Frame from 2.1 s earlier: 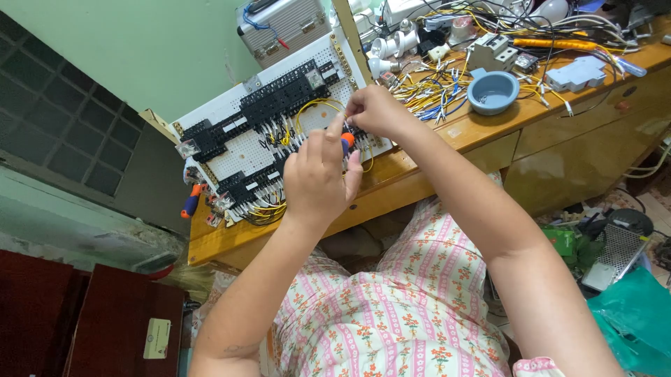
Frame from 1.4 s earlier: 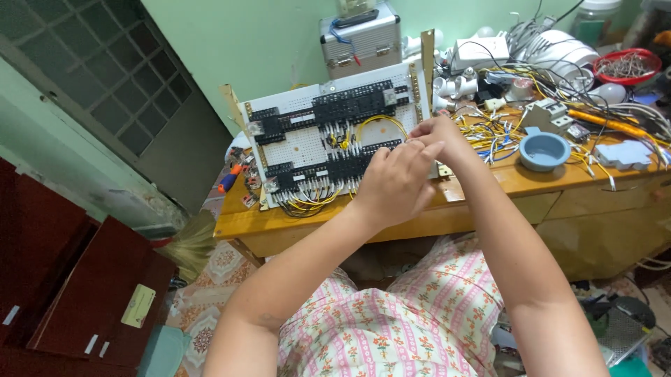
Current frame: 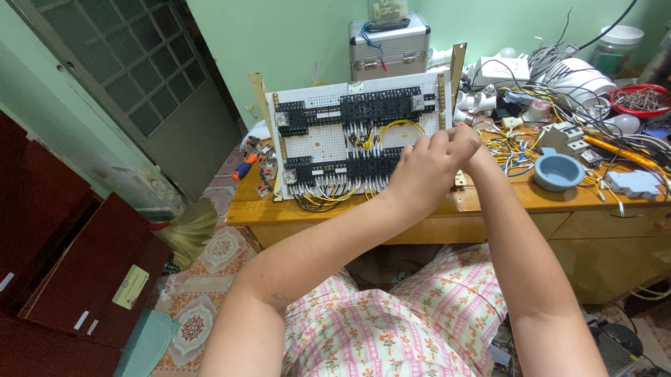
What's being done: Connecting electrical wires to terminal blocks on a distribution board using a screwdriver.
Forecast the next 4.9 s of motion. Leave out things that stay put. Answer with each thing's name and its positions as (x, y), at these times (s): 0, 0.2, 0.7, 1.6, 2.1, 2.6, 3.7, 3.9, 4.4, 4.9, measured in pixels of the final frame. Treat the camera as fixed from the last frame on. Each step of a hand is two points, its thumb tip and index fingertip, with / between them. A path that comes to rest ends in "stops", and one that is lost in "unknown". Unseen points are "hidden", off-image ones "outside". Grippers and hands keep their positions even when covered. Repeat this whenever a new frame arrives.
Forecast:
left hand: (451, 160)/(465, 140) (446, 171)/(472, 146) (451, 158)/(473, 133) (447, 158)/(466, 139) (445, 155)/(456, 133) (444, 153)/(458, 137) (323, 265)/(327, 256) (322, 273)/(325, 266) (333, 276)/(334, 270) (334, 278)/(336, 271)
right hand: (433, 150)/(432, 147) (432, 148)/(432, 145) (431, 145)/(431, 142) (429, 141)/(429, 138) (431, 144)/(430, 140) (431, 141)/(431, 137) (430, 124)/(430, 125) (436, 133)/(427, 122) (410, 132)/(420, 129) (415, 125)/(420, 130)

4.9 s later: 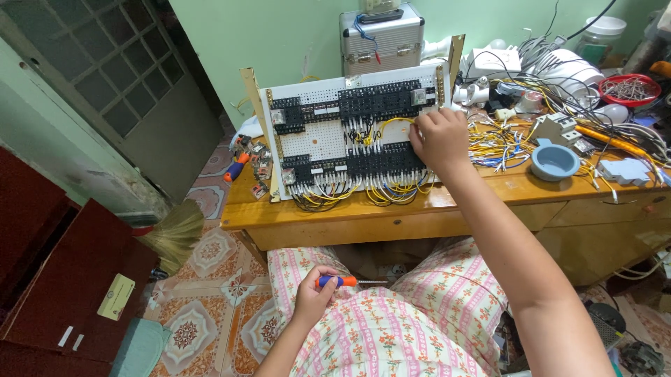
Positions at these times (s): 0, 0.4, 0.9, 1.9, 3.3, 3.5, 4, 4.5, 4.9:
right hand: (415, 123)/(420, 128) (412, 124)/(415, 119) (414, 144)/(416, 145) (386, 125)/(380, 123) (388, 128)/(390, 132) (395, 125)/(399, 124) (401, 134)/(399, 136) (393, 125)/(390, 122) (399, 132)/(388, 131)

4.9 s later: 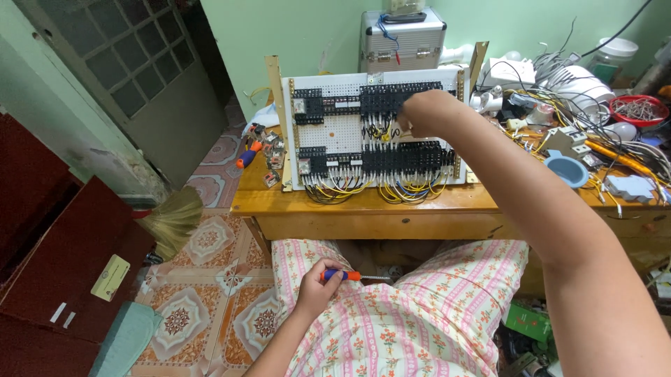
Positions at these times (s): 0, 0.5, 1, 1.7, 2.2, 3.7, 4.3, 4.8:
orange and blue screwdriver: (353, 275) (355, 276) (347, 269) (402, 151) (422, 149) (477, 157) hidden hidden
looped yellow wires: hidden (404, 129) (424, 119) (410, 115) (413, 118) (426, 120) stops
left hand: (340, 275)/(341, 270) (341, 277)/(341, 269) (331, 270)/(327, 256) (404, 164)/(400, 142) (423, 160)/(428, 135) (480, 160)/(493, 139) (481, 175)/(500, 168) (482, 169)/(494, 153)
right hand: (416, 134)/(404, 132) (412, 122)/(405, 112) (446, 118)/(452, 113) (417, 135)/(419, 127) (431, 130)/(423, 117) (455, 142)/(456, 135) (448, 144)/(450, 136) (448, 145)/(449, 136)

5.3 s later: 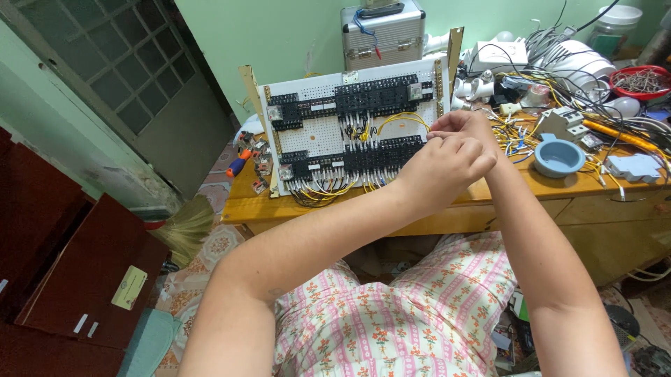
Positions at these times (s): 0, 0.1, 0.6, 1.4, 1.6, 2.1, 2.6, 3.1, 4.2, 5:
left hand: (468, 162)/(485, 145) (467, 161)/(483, 147) (461, 168)/(474, 152) (461, 166)/(477, 147) (463, 161)/(487, 131) (461, 157)/(469, 137) (464, 157)/(461, 147) (462, 165)/(457, 153) (469, 179)/(488, 152) (466, 172)/(475, 154)

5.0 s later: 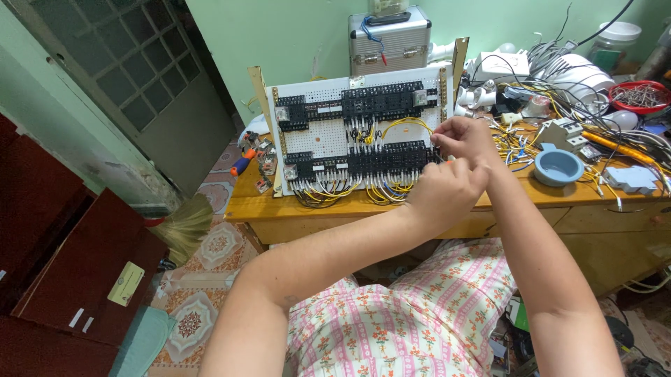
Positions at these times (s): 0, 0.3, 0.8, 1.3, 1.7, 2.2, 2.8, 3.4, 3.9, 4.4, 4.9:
orange and blue screwdriver: hidden hidden hidden hidden (468, 172) (453, 171) (445, 203) (436, 236) (435, 236) (433, 236) (431, 232)
left hand: (467, 176)/(476, 159) (471, 176)/(488, 150) (468, 172)/(481, 150) (468, 172)/(476, 154) (474, 177)/(480, 159) (452, 175)/(465, 161) (439, 242)/(441, 227) (438, 241)/(437, 225) (441, 243)/(437, 227) (439, 242)/(434, 225) (437, 238)/(434, 221)

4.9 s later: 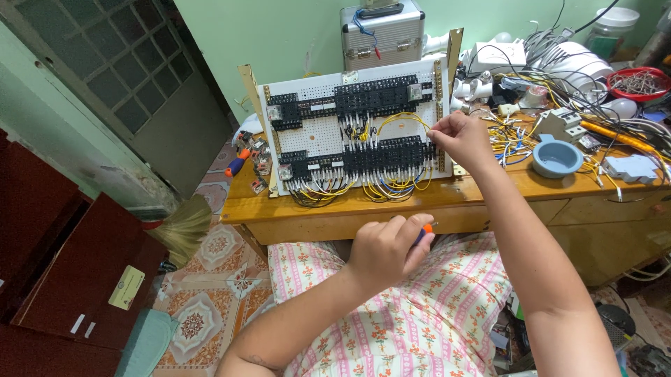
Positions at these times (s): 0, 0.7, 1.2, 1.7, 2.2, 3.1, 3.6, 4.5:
orange and blue screwdriver: (426, 229) (413, 201) (381, 219) (397, 185) (420, 161) (433, 154) (436, 156) (439, 160)
left hand: (431, 235)/(428, 217) (410, 208)/(409, 188) (377, 226)/(374, 207) (395, 195)/(397, 179) (420, 167)/(424, 154) (440, 163)/(446, 152) (446, 164)/(451, 151) (447, 172)/(457, 149)

